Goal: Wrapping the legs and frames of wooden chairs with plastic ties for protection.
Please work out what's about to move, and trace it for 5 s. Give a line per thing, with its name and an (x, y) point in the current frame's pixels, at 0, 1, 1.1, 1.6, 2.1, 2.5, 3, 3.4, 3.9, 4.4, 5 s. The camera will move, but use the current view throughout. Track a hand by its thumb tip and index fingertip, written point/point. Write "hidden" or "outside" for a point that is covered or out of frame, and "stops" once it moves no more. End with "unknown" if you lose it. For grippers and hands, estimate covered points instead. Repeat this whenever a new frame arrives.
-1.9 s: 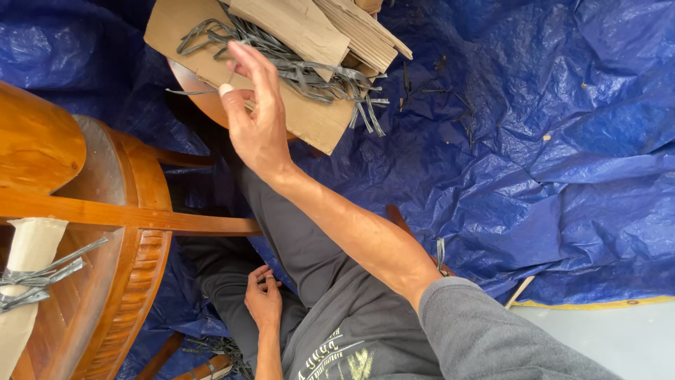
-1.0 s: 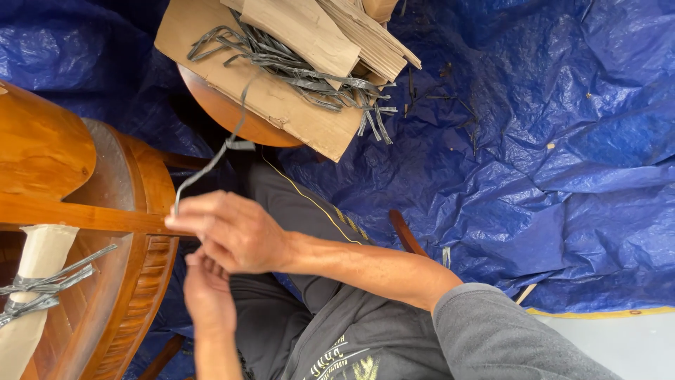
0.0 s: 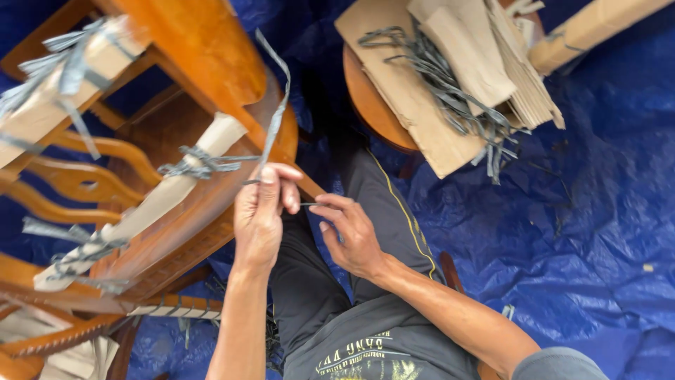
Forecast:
grey plastic tie strip: (266, 156) (272, 233) (272, 232) (285, 206) (368, 130) (279, 123) (253, 129) (260, 171) (224, 122) (219, 121) (212, 126)
left hand: (267, 171)/(295, 178) (274, 244)/(279, 263) (264, 249)/(270, 248) (252, 243)/(264, 244) (196, 151)/(182, 138) (212, 132)/(203, 96) (232, 110)/(206, 106) (223, 69)/(225, 100) (189, 72)/(191, 70) (184, 125)/(193, 109) (192, 99)/(187, 104)
right hand: (325, 222)/(316, 208) (288, 235)/(290, 233) (290, 234)/(293, 232) (321, 190)/(320, 199) (367, 125)/(365, 128) (286, 115)/(290, 120) (233, 120)/(237, 134) (238, 128)/(232, 131) (245, 125)/(243, 129) (245, 121)/(247, 126) (238, 107)/(233, 106)

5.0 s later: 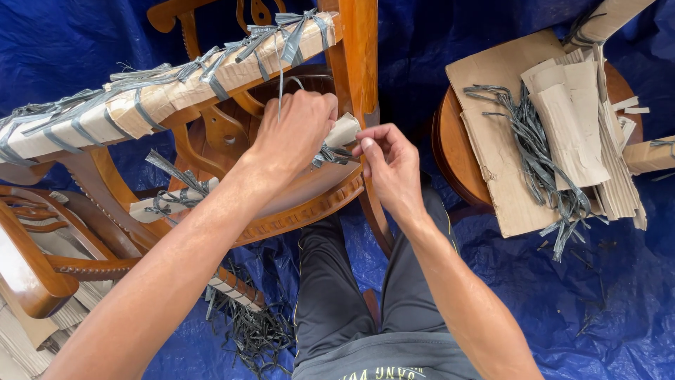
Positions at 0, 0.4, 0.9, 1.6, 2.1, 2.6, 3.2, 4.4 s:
grey plastic tie strip: (335, 147) (311, 96) (304, 81) (337, 128) (336, 138) (341, 145) (349, 144) (351, 109)
left hand: (330, 120)/(324, 121) (325, 140)/(329, 132) (311, 132)/(314, 130) (325, 121)/(325, 129) (325, 123)/(325, 129) (312, 117)/(320, 112) (318, 111)/(324, 105) (330, 106)/(326, 102)
right hand: (365, 139)/(360, 136) (317, 87)/(311, 84) (290, 73)/(295, 73) (346, 155)/(334, 142) (338, 159)/(336, 158) (361, 161)/(367, 163) (386, 155)/(391, 163) (352, 130)/(349, 133)

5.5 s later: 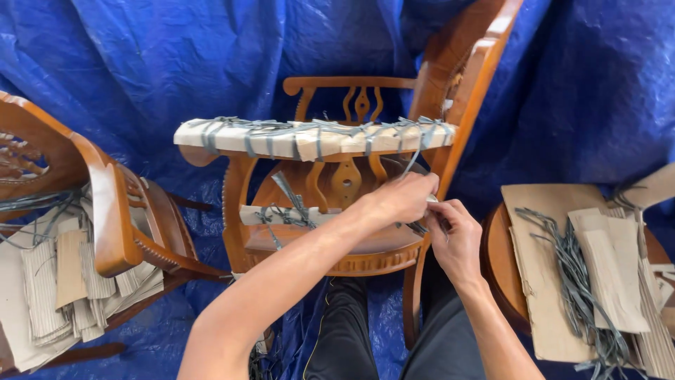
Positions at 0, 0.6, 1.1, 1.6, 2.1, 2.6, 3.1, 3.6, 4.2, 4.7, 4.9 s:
grey plastic tie strip: (431, 201) (435, 203) (420, 205) (446, 219) (441, 207) (430, 216) (436, 210) (443, 203) (461, 207) (450, 208) (453, 205)
left hand: (425, 205)/(428, 191) (423, 197)/(422, 191) (428, 166)/(419, 169) (446, 210)/(447, 206) (442, 206)/(436, 202) (408, 202)/(418, 197) (410, 209)/(414, 202) (457, 192)/(450, 197) (434, 203)/(438, 204) (441, 218)/(440, 213) (440, 218)/(439, 213)
right hand: (429, 213)/(428, 205) (436, 206)/(442, 205) (426, 238)/(427, 237) (452, 222)/(453, 226) (427, 216)/(432, 211) (435, 220)/(435, 218) (440, 211)/(438, 213) (435, 205)/(430, 208) (448, 204)/(441, 207) (449, 207)/(451, 214) (453, 208)/(451, 214)

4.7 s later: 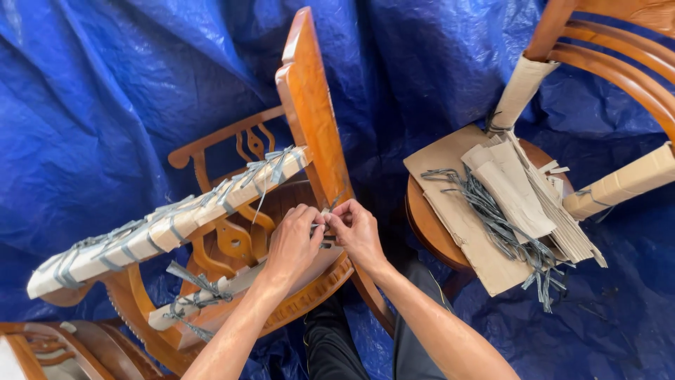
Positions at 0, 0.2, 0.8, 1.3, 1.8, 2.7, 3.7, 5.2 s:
grey plastic tie strip: (327, 214) (328, 211) (319, 222) (302, 222) (327, 216) (325, 222) (322, 220) (307, 216)
left hand: (322, 228)/(319, 224) (322, 228)/(318, 225) (320, 231)/(316, 228) (310, 233)/(302, 212) (330, 231)/(325, 225) (318, 230)/(314, 227) (298, 217)/(296, 215) (300, 284)/(291, 269)
right hand: (328, 213)/(334, 218) (328, 214)/(331, 219) (324, 230)/(324, 226) (324, 230)/(328, 229) (336, 225)/(334, 217) (335, 218)/(339, 219) (350, 227)/(351, 230) (471, 194)/(480, 197)

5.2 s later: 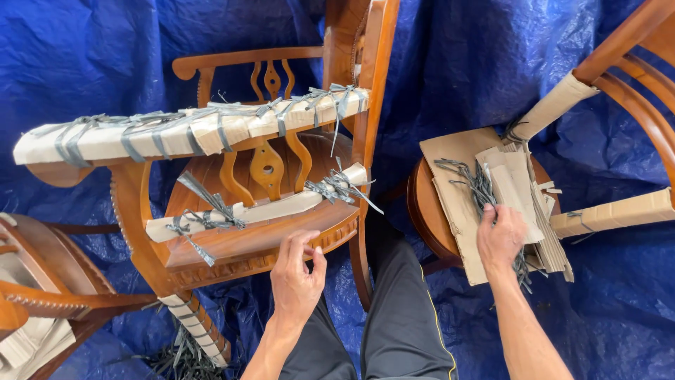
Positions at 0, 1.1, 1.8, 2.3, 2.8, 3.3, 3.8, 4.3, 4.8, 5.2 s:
grey plastic tie strip: hidden (369, 181) (366, 183) (360, 221) (358, 228) (360, 223) (357, 228) (356, 228) (354, 218) (353, 215)
left hand: (317, 250)/(314, 232) (360, 181)/(348, 168) (350, 198)/(345, 170) (344, 193)/(343, 172) (353, 171)/(337, 174) (359, 177)/(339, 172) (363, 178)/(341, 168) (358, 162)/(339, 175) (345, 166)/(344, 174) (342, 166)/(339, 178)
right hand: (486, 206)/(492, 211) (360, 202)/(355, 210) (354, 187)/(346, 195) (356, 181)/(348, 186) (346, 191)/(342, 195) (351, 189)/(344, 196) (346, 192)/(342, 195) (351, 188)/(342, 199) (347, 189)/(334, 190) (347, 185)/(332, 190)

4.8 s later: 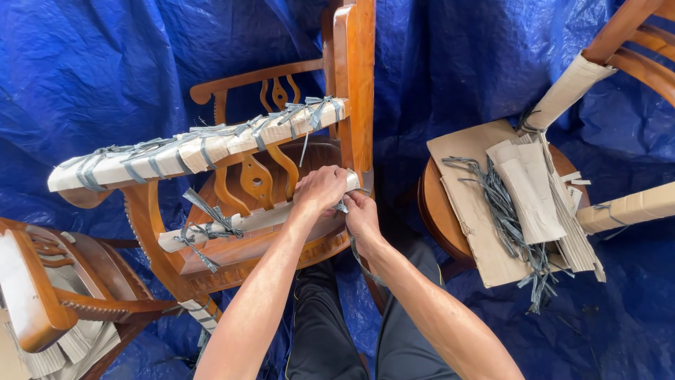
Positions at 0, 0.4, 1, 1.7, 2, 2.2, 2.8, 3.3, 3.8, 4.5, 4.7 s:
grey plastic tie strip: (352, 222) (351, 219) (350, 197) (366, 195) (371, 184) (369, 180) (365, 164) (361, 160) (353, 166) (349, 187) (348, 187)
left hand: (337, 172)/(341, 179) (336, 172)/(337, 184) (331, 162)/(333, 157) (331, 165)/(335, 157) (331, 156)/(336, 151) (336, 157)/(342, 152) (353, 170)/(355, 172) (359, 160)/(359, 155) (339, 171)/(341, 162) (324, 171)/(326, 169) (328, 175)/(330, 170)
right hand: (344, 194)/(333, 196) (342, 190)/(329, 196) (357, 195)/(355, 194) (369, 189)/(360, 180) (365, 186)/(355, 186) (359, 181)/(354, 178) (360, 171)/(355, 167) (342, 180)/(343, 176) (343, 165)/(342, 164) (357, 191)/(353, 191) (354, 198)/(349, 197)

